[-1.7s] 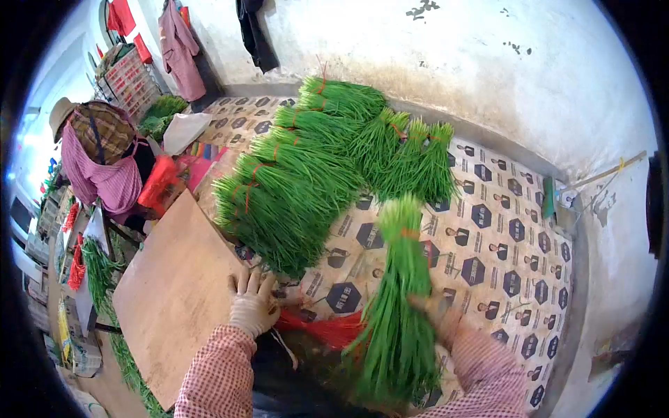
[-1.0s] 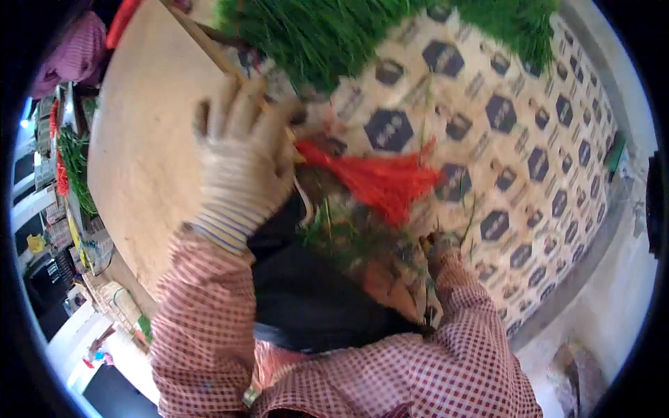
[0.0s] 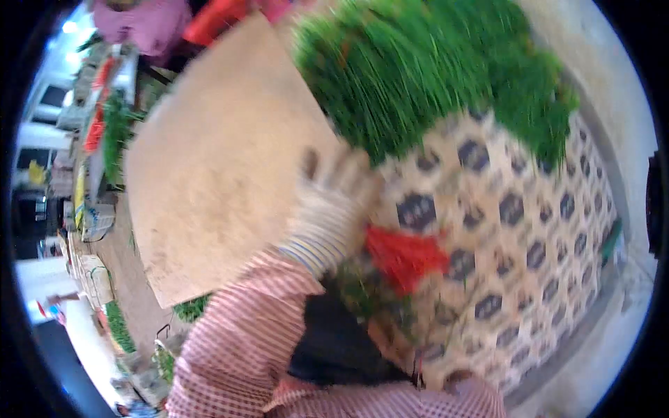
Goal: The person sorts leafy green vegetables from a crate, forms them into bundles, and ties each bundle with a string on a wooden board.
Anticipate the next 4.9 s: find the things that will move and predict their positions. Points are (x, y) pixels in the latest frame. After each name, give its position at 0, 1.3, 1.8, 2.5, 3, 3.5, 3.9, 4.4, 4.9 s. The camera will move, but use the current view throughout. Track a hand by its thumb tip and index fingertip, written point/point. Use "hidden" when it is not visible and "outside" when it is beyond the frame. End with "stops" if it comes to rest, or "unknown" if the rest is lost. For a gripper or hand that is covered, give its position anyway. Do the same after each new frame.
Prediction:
loose bunch of green chives: hidden hidden outside (258, 413) (260, 406) (257, 406) (247, 413) (251, 417) (237, 413)
left hand: (354, 215)/(375, 182) (231, 406)/(219, 406) outside outside (262, 413)/(271, 409) (257, 410)/(266, 403) outside/(247, 413) (256, 416)/(253, 409) outside/(262, 415)
right hand: (438, 302)/(440, 299) (196, 243)/(185, 208) (169, 326)/(158, 320) (254, 408)/(251, 416) (253, 398)/(249, 408) (252, 404)/(249, 409) (245, 406)/(236, 410) outside (245, 413)/(239, 416)

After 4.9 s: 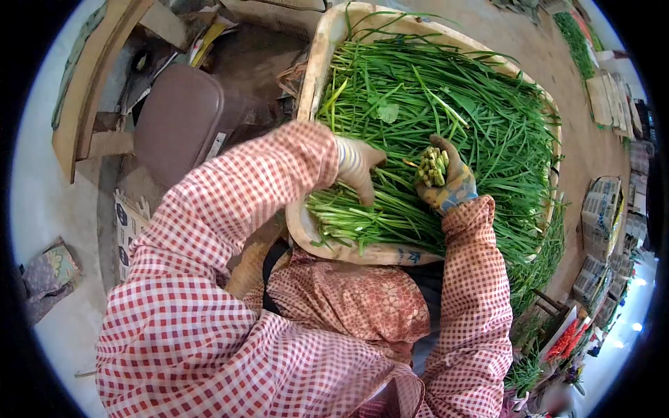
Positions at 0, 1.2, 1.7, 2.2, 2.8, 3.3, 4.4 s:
loose bunch of green chives: (432, 170) (441, 157) (444, 162) (418, 168) (408, 168) (413, 204) (492, 227)
left hand: (366, 199)/(379, 161) (394, 163)/(414, 139) (383, 192)/(382, 156) (405, 118)/(402, 119) (407, 138)/(396, 115) (453, 184)/(434, 118) (400, 240)/(412, 170)
right hand: (415, 179)/(429, 137) (431, 175)/(447, 135) (429, 177)/(444, 139) (408, 191)/(423, 141) (395, 187)/(416, 125) (398, 187)/(428, 132) (475, 222)/(484, 204)

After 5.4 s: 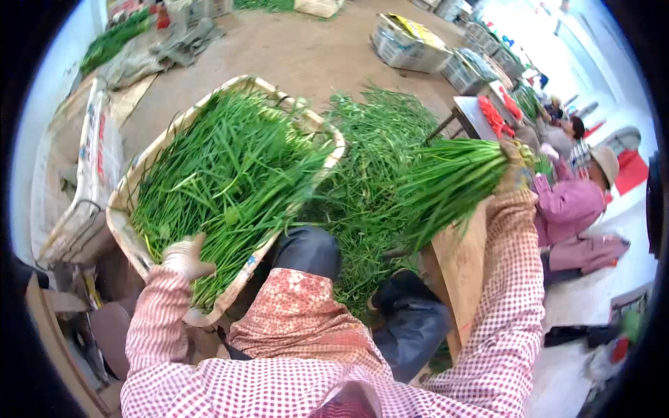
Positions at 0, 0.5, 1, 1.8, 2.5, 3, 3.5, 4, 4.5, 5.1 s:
loose bunch of green chives: (455, 178) (444, 212) (405, 233) (554, 184) (525, 182) (449, 170) (395, 243) (349, 297) (341, 300) (345, 304)
left hand: (218, 271)/(201, 234) (401, 195)/(456, 224) (360, 209)/(409, 230) (514, 249)/(522, 187) (498, 245)/(491, 228) (437, 233)/(436, 252) (381, 257)/(393, 261) (328, 354)/(341, 307) (322, 353)/(326, 311) (324, 341)/(335, 326)
right hand: (504, 139)/(508, 138) (439, 238)/(460, 225) (357, 346)/(341, 336) (536, 213)/(536, 190) (524, 214)/(523, 191) (460, 200)/(454, 174) (360, 316)/(349, 305) (417, 295)/(404, 262) (409, 261)/(410, 255) (384, 266)/(384, 256)

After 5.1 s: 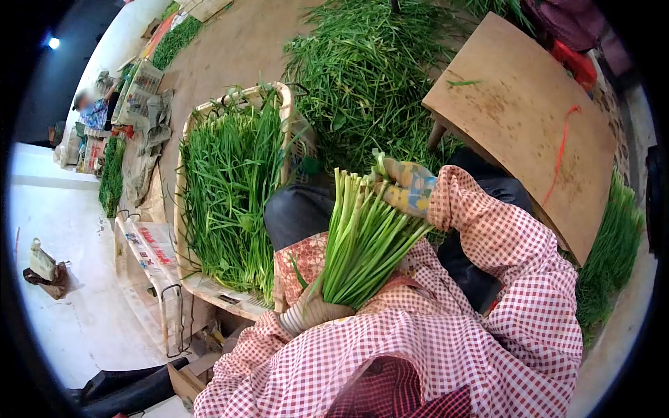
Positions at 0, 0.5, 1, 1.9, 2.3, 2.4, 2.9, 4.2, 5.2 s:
loose bunch of green chives: (362, 249) (370, 250) (371, 259) (356, 246) (353, 250) (351, 249) (320, 246) (386, 257) (386, 252)
left hand: (351, 300)/(361, 278) (354, 314)/(367, 264) (369, 306)/(378, 264) (354, 307)/(354, 272) (360, 300)/(360, 266) (359, 300)/(359, 266) (332, 315)/(318, 272) (365, 301)/(353, 258) (364, 304)/(350, 260)
right hand: (380, 186)/(378, 171) (374, 163)/(357, 136) (353, 190)/(334, 186) (409, 198)/(406, 189) (372, 241)/(364, 223) (367, 235)/(361, 224) (417, 100)/(422, 92) (383, 218)/(371, 187) (405, 123)/(403, 121)

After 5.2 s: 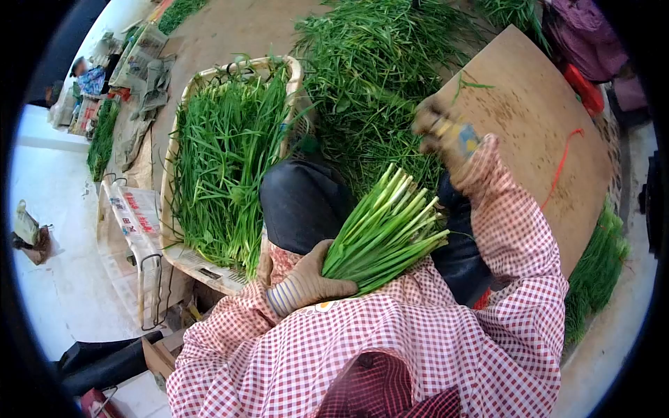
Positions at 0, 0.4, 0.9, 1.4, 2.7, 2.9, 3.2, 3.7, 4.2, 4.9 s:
loose bunch of green chives: (383, 238) (377, 237) (375, 248) (377, 249) (356, 230) (348, 230) (343, 232) (354, 228) (356, 228) (362, 228)
left hand: (357, 289)/(344, 243) (360, 285)/(339, 245) (359, 286)/(343, 248) (362, 290)/(342, 243) (323, 268)/(326, 245) (316, 266)/(320, 242) (317, 263)/(321, 239) (330, 271)/(324, 245) (336, 270)/(331, 246) (336, 259)/(339, 239)
right hand: (422, 111)/(418, 110) (393, 193)/(387, 180) (392, 207)/(375, 197) (392, 218)/(381, 202) (441, 188)/(434, 168) (413, 226)/(415, 167) (405, 208)/(395, 196) (383, 196)/(367, 156) (375, 208)/(357, 169) (380, 188)/(378, 177)

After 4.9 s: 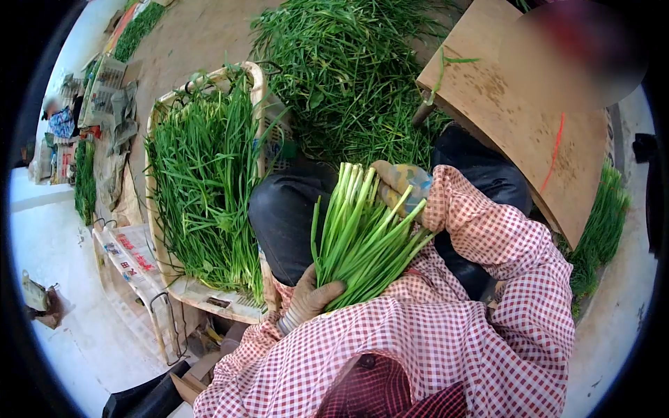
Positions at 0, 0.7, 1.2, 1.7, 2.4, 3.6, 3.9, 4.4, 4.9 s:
loose bunch of green chives: (361, 242) (356, 240) (359, 242) (360, 232) (355, 235) (358, 235) (395, 250) (390, 148) (276, 218)
left hand: (340, 284)/(339, 256) (335, 280)/(334, 254) (344, 285)/(336, 257) (338, 276)/(330, 253) (335, 293)/(325, 257) (380, 255)/(329, 184) (411, 274)/(403, 205) (279, 312)/(255, 306) (348, 261)/(434, 178)
right hand: (373, 195)/(368, 181) (366, 202)/(361, 175) (363, 216)/(350, 186) (350, 115)/(355, 117) (423, 191)/(421, 198) (435, 191)/(372, 163) (397, 203)/(394, 159) (485, 2)/outside (393, 345)/(421, 304)

